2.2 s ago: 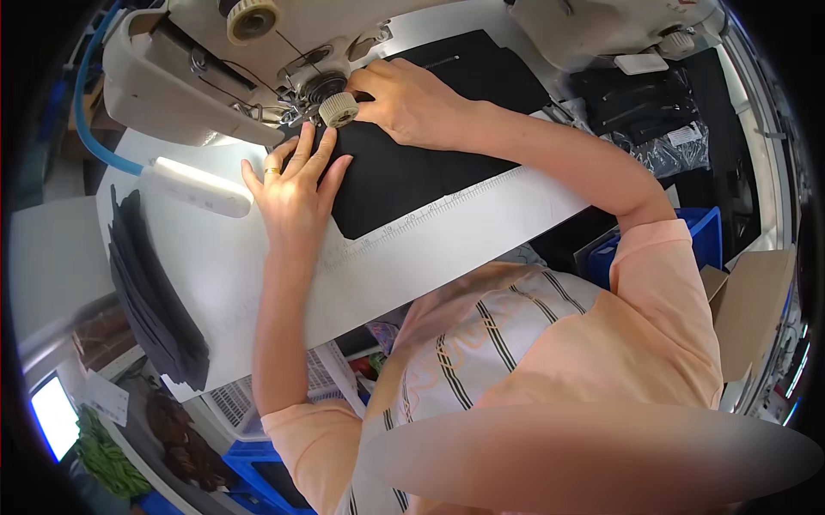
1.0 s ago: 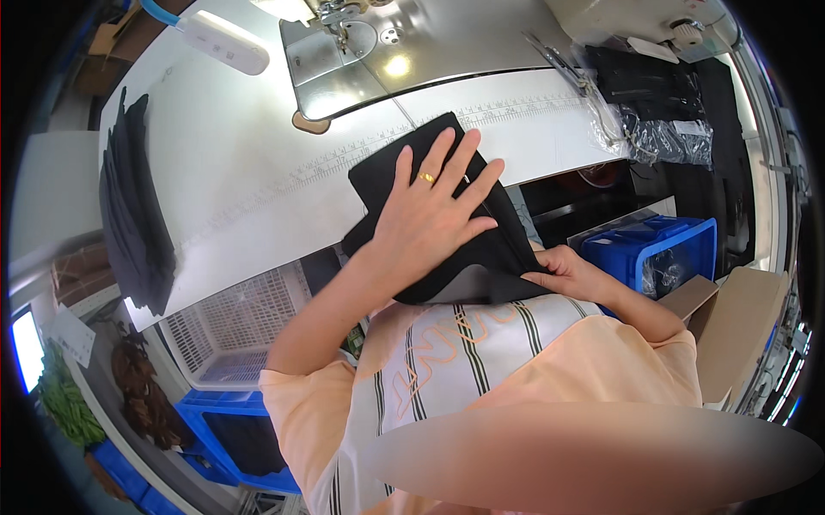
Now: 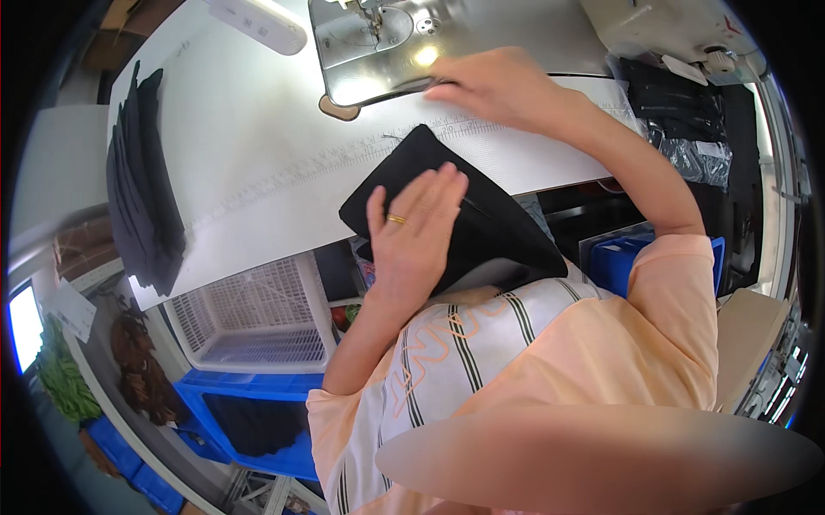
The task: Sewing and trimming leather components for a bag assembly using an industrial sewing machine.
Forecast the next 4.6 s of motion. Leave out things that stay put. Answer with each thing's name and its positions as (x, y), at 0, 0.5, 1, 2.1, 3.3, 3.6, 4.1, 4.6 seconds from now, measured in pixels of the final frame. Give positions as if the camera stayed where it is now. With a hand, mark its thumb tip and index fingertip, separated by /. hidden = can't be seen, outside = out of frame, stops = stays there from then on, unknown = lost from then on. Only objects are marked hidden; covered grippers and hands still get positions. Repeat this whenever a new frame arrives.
black leather panel with zipper: (451, 221) (388, 160) (372, 110) (424, 124) (415, 136) (416, 134) (419, 133) (429, 140)
metal thread snips with black handle: (425, 82) hidden hidden hidden (548, 61) stops
left hand: (451, 209)/(446, 166) (283, 118)/(276, 111) (269, 101)/(265, 90) (390, 104)/(390, 92) (390, 98)/(392, 95) (391, 97)/(392, 95) (390, 97)/(395, 93) (402, 108)/(407, 101)
right hand: (438, 102)/(438, 82) (492, 118)/(487, 108) (444, 22)/(445, 30) (459, 21)/(463, 22) (404, 89)/(414, 91) (407, 84)/(414, 89) (410, 85)/(422, 86) (441, 56)/(427, 19)

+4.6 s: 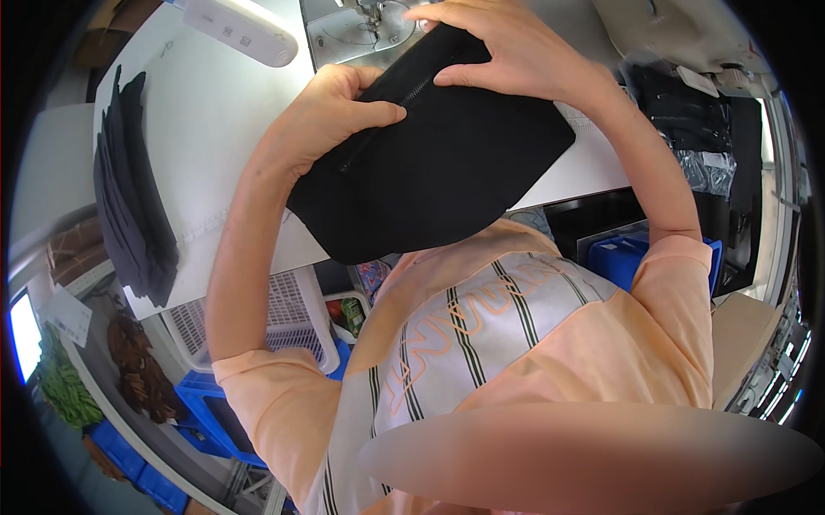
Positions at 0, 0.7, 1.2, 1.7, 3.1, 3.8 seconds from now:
black leather panel with zipper: (432, 148) (437, 167) (428, 158) (438, 152) (465, 151) (468, 156)
metal thread snips with black handle: (557, 62) (557, 62) (557, 62) (557, 62) (491, 135) (490, 137)
left hand: (403, 114)/(408, 105) (410, 124)/(411, 126) (395, 119)/(410, 110) (393, 116)/(407, 104) (429, 162)/(436, 139) (438, 160)/(444, 143)
right hand: (446, 58)/(432, 16) (458, 89)/(466, 78) (501, 134)/(486, 95) (676, 457)/(678, 460) (486, 157)/(495, 134) (486, 159)/(481, 123)

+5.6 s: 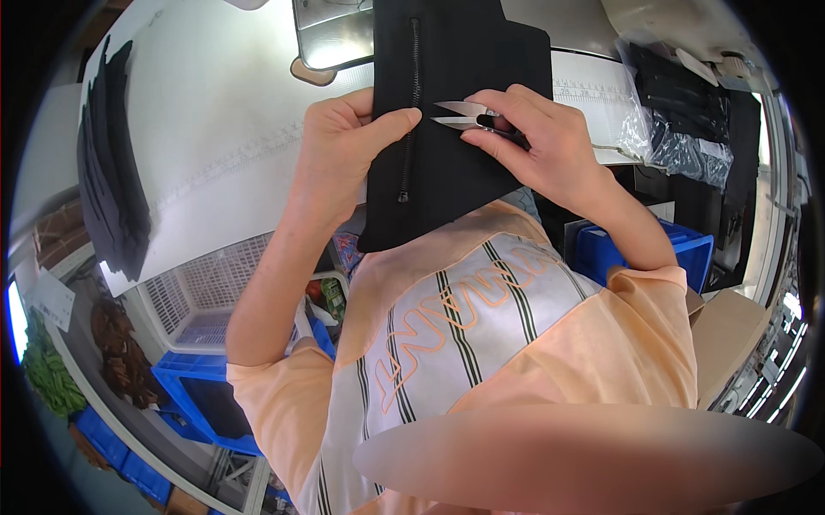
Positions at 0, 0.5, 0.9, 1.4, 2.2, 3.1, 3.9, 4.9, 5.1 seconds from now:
metal thread snips with black handle: (482, 118) (478, 116) (477, 113) (479, 114) (464, 108) (465, 130) (462, 132) (480, 124) (477, 126)
right hand: (471, 139)/(472, 103) (465, 134)/(476, 101) (458, 132)/(469, 98) (460, 129)/(471, 102) (462, 115)/(474, 103) (458, 136)/(484, 126) (463, 141)/(482, 130) (467, 131)/(477, 120) (463, 135)/(471, 124)

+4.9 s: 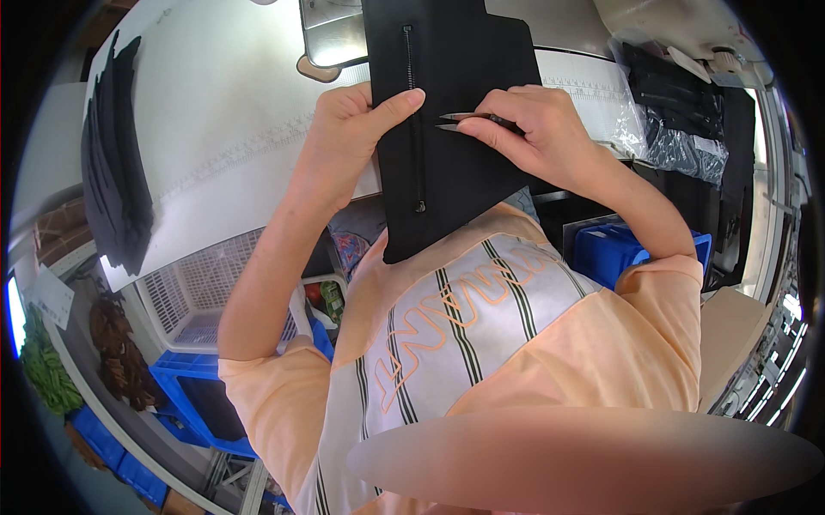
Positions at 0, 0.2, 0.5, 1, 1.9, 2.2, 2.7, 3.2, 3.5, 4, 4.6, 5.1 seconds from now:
black leather panel with zipper: (449, 118) (449, 117) (448, 118) (449, 119) (448, 120) (448, 120) (449, 119) (450, 119) (450, 119) (454, 120) (404, 76) (407, 84)
metal thread snips with black handle: (480, 121) (477, 123) (474, 118) (477, 118) (469, 116) (461, 119) (460, 128) (459, 133) (457, 133) (562, 45) outside (530, 3)
left hand: (419, 94)/(423, 110) (419, 91)/(424, 106) (420, 93)/(422, 107) (420, 92)/(425, 107) (422, 93)/(425, 105) (423, 93)/(425, 107) (426, 100)/(423, 114) (426, 104)/(425, 112) (428, 104)/(426, 111) (422, 115)/(421, 107) (334, 51)/(338, 33) (336, 54)/(332, 45)
right hand: (467, 128)/(477, 117) (464, 131)/(470, 121) (457, 127)/(470, 120) (463, 129)/(478, 121) (456, 126)/(474, 120) (450, 129)/(482, 122) (452, 140)/(479, 130) (461, 140)/(481, 130) (461, 138)/(481, 128) (528, 48)/(537, 33) outside/(509, 10) (512, 13)/(525, 6)

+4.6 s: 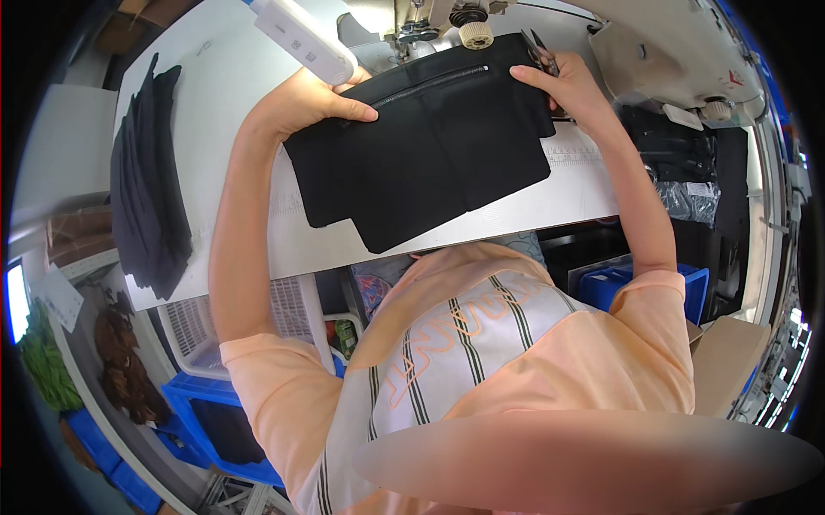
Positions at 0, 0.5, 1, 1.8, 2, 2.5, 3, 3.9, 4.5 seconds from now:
black leather panel with zipper: (432, 142) (435, 150) (440, 172) (436, 173) (435, 172) (431, 171) stops
left hand: (372, 115)/(373, 95) (374, 118)/(368, 107) (386, 137)/(389, 103) (434, 187)/(431, 148) (436, 187)/(433, 148) (430, 181)/(428, 147) (429, 182)/(426, 147) stops
right hand: (511, 70)/(524, 77) (527, 83)/(538, 73) (447, 122)/(443, 111) (443, 116)/(457, 116) (440, 119)/(454, 117) (433, 117)/(445, 115) (431, 117)/(444, 116) (431, 119)/(446, 118) (421, 119)/(439, 117)

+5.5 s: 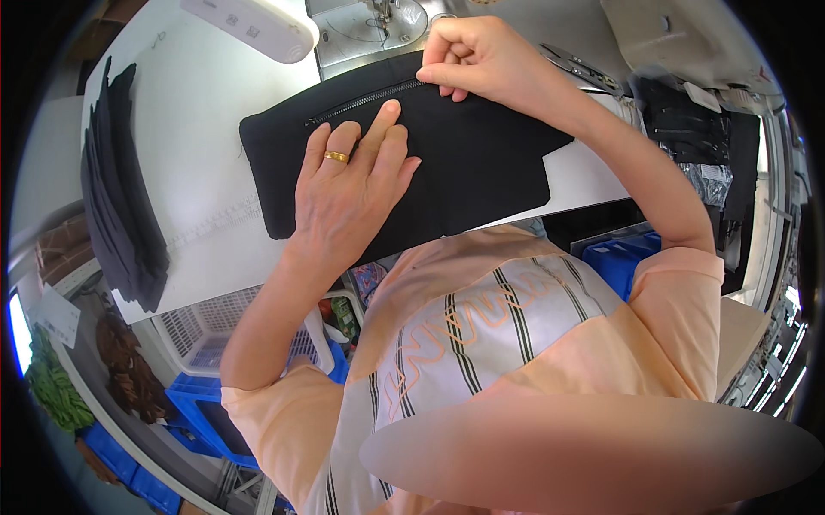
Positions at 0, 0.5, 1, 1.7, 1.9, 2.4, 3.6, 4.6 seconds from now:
black leather panel with zipper: (415, 149) (420, 178) (454, 155) (459, 161) (458, 161) (457, 160) (463, 143) (463, 143)
left hand: (402, 159)/(393, 133) (297, 217)/(288, 187) (355, 211)/(267, 155) (437, 245)/(448, 229) (438, 246)/(452, 218) (449, 234)/(460, 213) (438, 232)/(457, 211) (414, 220)/(417, 199)
right hand: (427, 77)/(439, 78) (511, 223)/(493, 192) (554, 88)/(534, 82) (495, 175)/(477, 127) (493, 179)/(476, 127) (490, 182)/(476, 128) (507, 175)/(499, 155) (722, 161)/(718, 157)

